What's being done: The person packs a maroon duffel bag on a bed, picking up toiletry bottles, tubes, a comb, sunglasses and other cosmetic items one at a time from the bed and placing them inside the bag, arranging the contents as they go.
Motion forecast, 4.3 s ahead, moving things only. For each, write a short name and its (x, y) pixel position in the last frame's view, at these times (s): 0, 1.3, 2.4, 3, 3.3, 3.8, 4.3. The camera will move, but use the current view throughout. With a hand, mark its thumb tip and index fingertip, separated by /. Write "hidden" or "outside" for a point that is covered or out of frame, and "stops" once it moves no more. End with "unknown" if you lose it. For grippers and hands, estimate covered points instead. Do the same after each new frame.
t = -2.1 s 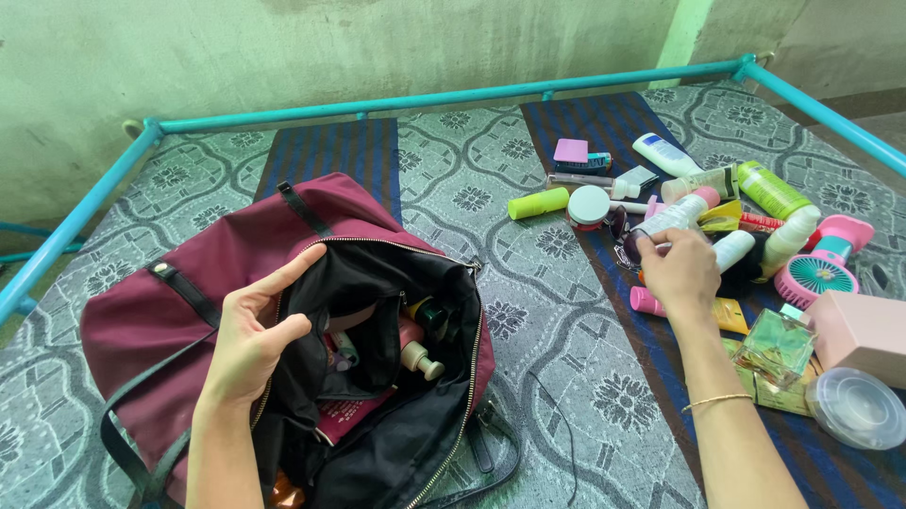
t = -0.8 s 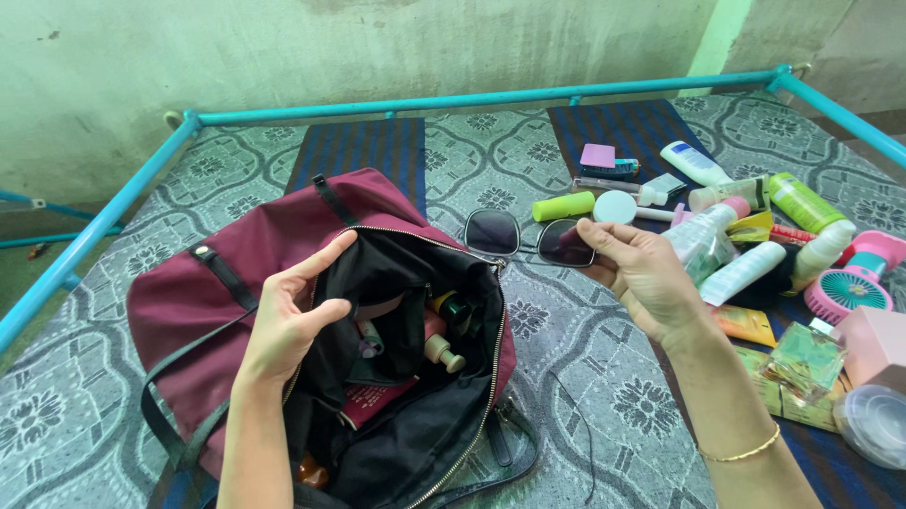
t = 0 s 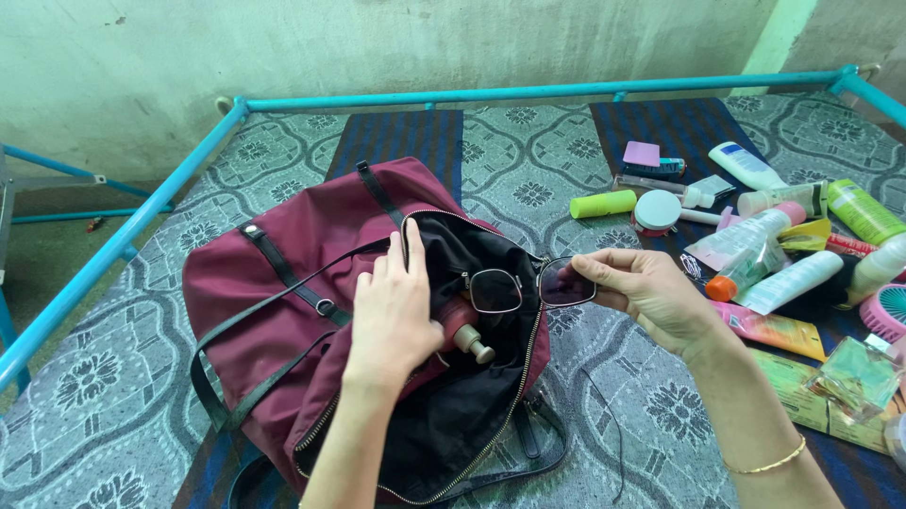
maroon duffel bag: (368, 332) (363, 329) (365, 317) (362, 316) (360, 315) (358, 322) (363, 336)
black and white hair clip: (691, 264) (691, 264) hidden hidden (671, 274) (621, 286) (521, 249)
left hand: (425, 320)/(405, 215) (398, 256)/(419, 228) (406, 308)/(420, 293) (406, 296)/(413, 282) (404, 305)/(415, 274) (388, 306)/(402, 291) (371, 291)/(391, 244)
right hand: (587, 263)/(572, 267) (478, 324)/(480, 306) (663, 274)/(665, 257) (675, 292)/(681, 265) (670, 292)/(664, 286) (619, 299)/(614, 293) (532, 284)/(528, 266)

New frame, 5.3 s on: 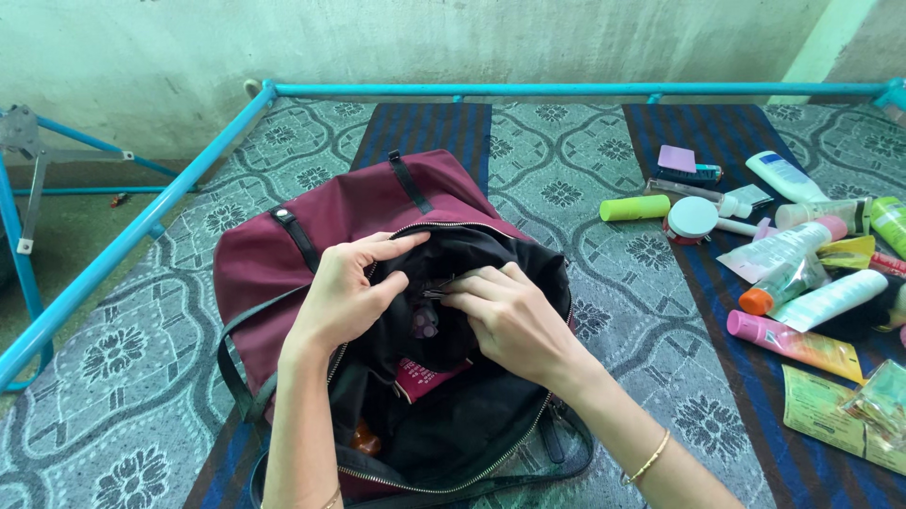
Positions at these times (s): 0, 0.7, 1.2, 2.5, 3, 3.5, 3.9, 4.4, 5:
maroon duffel bag: (392, 325) (395, 319) (406, 317) (401, 300) (400, 297) (398, 297) (398, 299) (393, 306) (395, 327)
small silver-white clip: hidden hidden hidden hidden hidden (788, 297) (773, 277) (752, 248) (552, 265)
green tube with orange cap: (783, 283) (783, 283) (783, 283) hidden (711, 324) stops
white tube: (831, 300) (831, 300) (831, 300) (860, 287) (758, 312) stops
pink and yellow tube: (794, 345) (794, 345) (794, 345) (794, 345) (798, 365) stops
left hand: (399, 279)/(424, 232) (426, 284)/(443, 255) (476, 279)/(479, 261) (457, 268)/(458, 250) (456, 268)/(455, 247) (453, 274)/(454, 249) (453, 274)/(454, 250) (440, 297)/(446, 268) (407, 310)/(433, 268)
right hand: (470, 316)/(449, 304) (583, 253)/(574, 235) (593, 277)/(591, 261) (716, 297)/(746, 271) (704, 324)/(692, 295) (781, 312)/(797, 296) (793, 303)/(800, 300) (789, 239)/(783, 237) (592, 254)/(580, 253)

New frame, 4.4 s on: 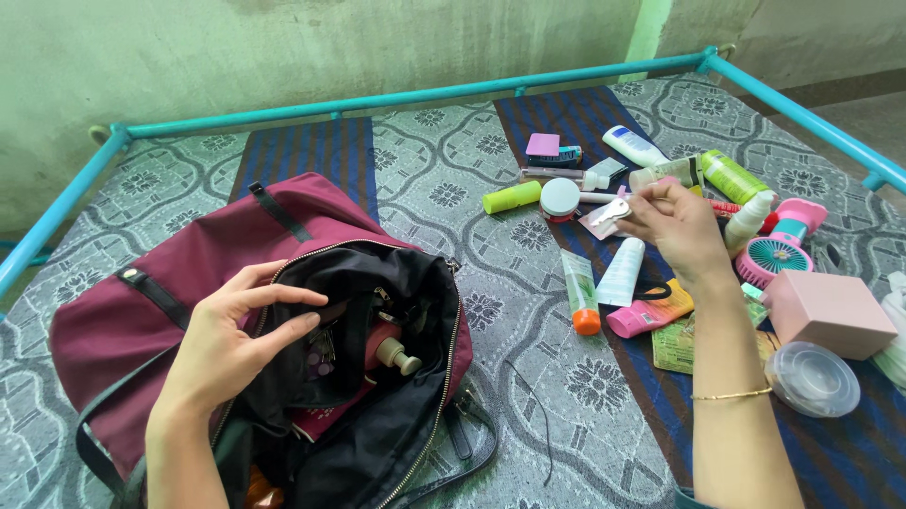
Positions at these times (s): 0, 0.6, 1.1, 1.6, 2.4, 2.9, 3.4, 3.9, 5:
maroon duffel bag: (265, 346) (272, 368) stops
small silver-white clip: (610, 213) (424, 269) (339, 322) hidden hidden hidden hidden hidden hidden
left hand: (317, 325)/(319, 294) (282, 347)/(305, 297) (279, 338)/(292, 284) (279, 339)/(295, 285) (379, 312)/(370, 307) (377, 319)/(373, 305) (378, 311)/(369, 306) (371, 312)/(355, 316) (319, 347)/(313, 338)
right hand: (635, 200)/(632, 198) (457, 251)/(449, 251) (368, 308)/(363, 306) (344, 314)/(338, 298) (400, 293)/(406, 280) (407, 274)/(405, 284) (404, 274)/(403, 283) (409, 272)/(410, 279) (388, 291)/(391, 261)

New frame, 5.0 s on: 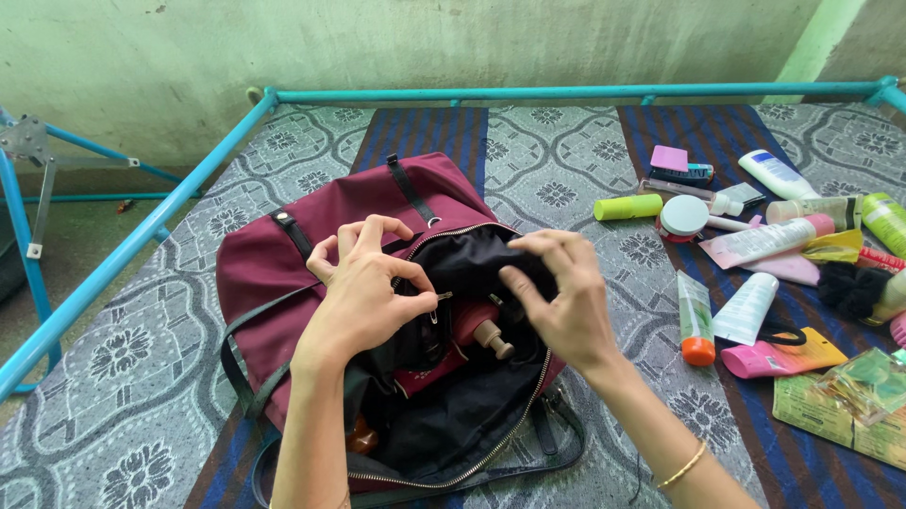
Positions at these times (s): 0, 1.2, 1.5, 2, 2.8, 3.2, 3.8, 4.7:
green tube with orange cap: (695, 318) (695, 318) (695, 318) (695, 318) (695, 318) (695, 318) (663, 293) (619, 258)
left hand: (434, 312)/(429, 302) (414, 330)/(413, 320) (412, 333)/(412, 323) (404, 346)/(400, 338) (385, 355)/(381, 347) (351, 372)/(345, 368) (382, 360)/(423, 310) (356, 278)/(360, 266)
right hand: (507, 274)/(515, 245) (493, 280)/(493, 271) (465, 318)/(462, 290) (469, 313)/(451, 303) (467, 309)/(459, 301) (472, 307)/(460, 303) (590, 292)/(610, 274) (635, 266)/(646, 243)

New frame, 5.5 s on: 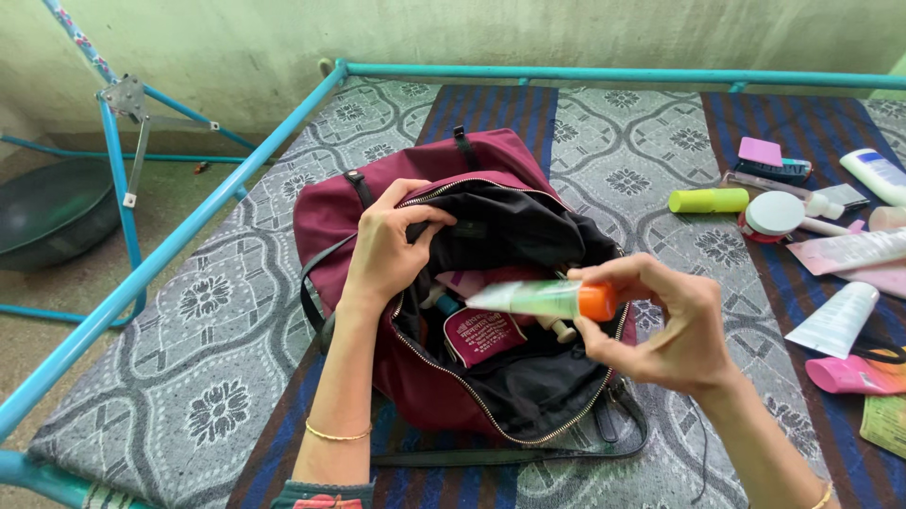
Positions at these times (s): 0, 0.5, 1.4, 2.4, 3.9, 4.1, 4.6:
maroon duffel bag: (462, 286) (459, 284) (453, 280) (446, 269) (456, 278) (459, 280) (463, 284)
green tube with orange cap: (544, 298) (485, 290) (476, 286) stops
white tube: (832, 320) (832, 320) (832, 320) (823, 313) (588, 245) (547, 275) (478, 310)
left hand: (441, 229)/(450, 212) (427, 209)/(442, 188) (421, 219)/(442, 195) (441, 216)/(457, 195) stops
right hand: (585, 320)/(584, 275) (485, 323)/(496, 306) (508, 306)/(510, 292) (777, 313)/(862, 308) (615, 274)/(591, 245) (579, 298)/(555, 269) (500, 330)/(500, 301)

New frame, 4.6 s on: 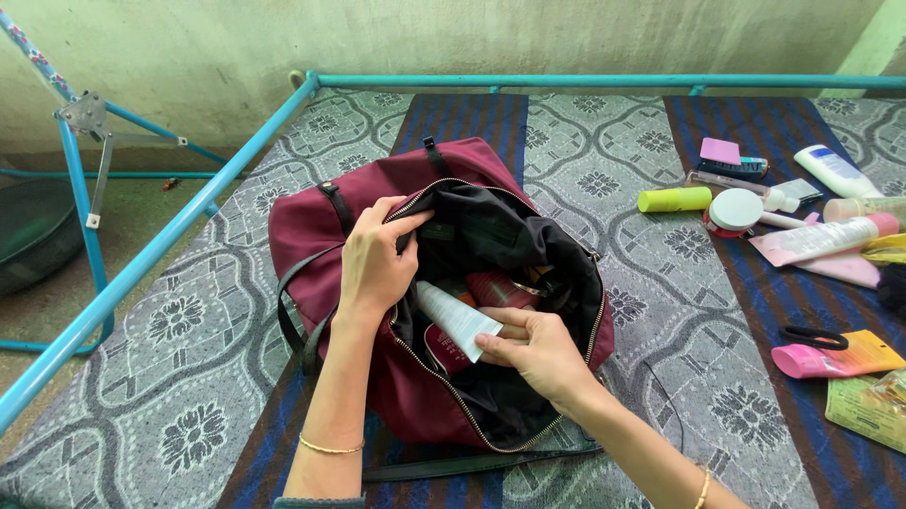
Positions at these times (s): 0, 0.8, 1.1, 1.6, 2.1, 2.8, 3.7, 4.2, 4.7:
maroon duffel bag: (442, 294) (436, 293) (433, 288) (423, 282) (419, 279) (419, 283) (422, 287) (431, 289) (432, 290)
white tube: (457, 320) (431, 324) stops
pink and yellow tube: (837, 358) (837, 358) (837, 358) (837, 358) (797, 318) (787, 317) (709, 278) (622, 254) (499, 287)
left hand: (413, 234)/(429, 210) (411, 226)/(428, 200) (419, 222)/(431, 202) (419, 222)/(434, 199) (421, 220)/(434, 200) (420, 223)/(433, 202) (417, 224)/(431, 202) (415, 224)/(430, 200) (403, 224)/(421, 190)
right hand: (480, 338)/(479, 309) (444, 335)/(463, 311) (517, 308)/(521, 294) (764, 322)/(806, 288) (760, 326)/(774, 292) (752, 321)/(838, 312) (744, 282)/(756, 235) (676, 260)/(667, 239) (536, 305)/(542, 285)

